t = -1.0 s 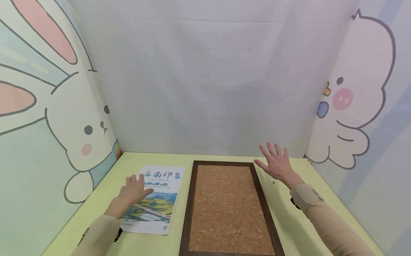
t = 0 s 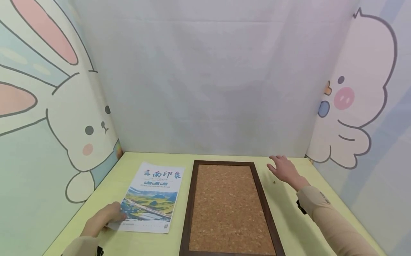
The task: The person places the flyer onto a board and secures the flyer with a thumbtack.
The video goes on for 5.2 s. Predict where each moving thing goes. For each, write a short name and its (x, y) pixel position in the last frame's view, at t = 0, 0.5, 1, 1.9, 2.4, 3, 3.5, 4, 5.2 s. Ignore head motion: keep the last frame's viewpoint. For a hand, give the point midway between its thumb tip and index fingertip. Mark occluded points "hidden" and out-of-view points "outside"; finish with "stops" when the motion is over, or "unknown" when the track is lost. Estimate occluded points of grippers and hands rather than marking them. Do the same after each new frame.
landscape travel flyer: (152, 196) (153, 197) (153, 198) (152, 198) (154, 198) (155, 183) (165, 180) (177, 181) (208, 187)
left hand: (118, 218) (119, 215) (118, 214) (117, 214) (119, 213) (122, 202) (133, 199) (147, 199) (180, 199)
right hand: (271, 163) (276, 182) (277, 184) stops

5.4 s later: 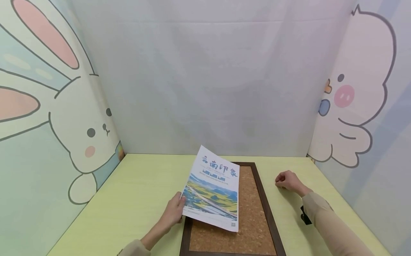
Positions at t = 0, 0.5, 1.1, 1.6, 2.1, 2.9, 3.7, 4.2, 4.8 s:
landscape travel flyer: (213, 190) (220, 197) (226, 198) (230, 200) stops
small thumbtack: (275, 182) (276, 182) (275, 182) (275, 181) (274, 179) (253, 164) (236, 162) (228, 164) (225, 167)
left hand: (185, 201) (195, 206) (204, 210) (208, 213) (203, 207) unknown
right hand: (279, 186) (279, 186) (278, 186) (278, 185) (276, 181) (255, 165) (237, 163) (229, 165) (226, 168)

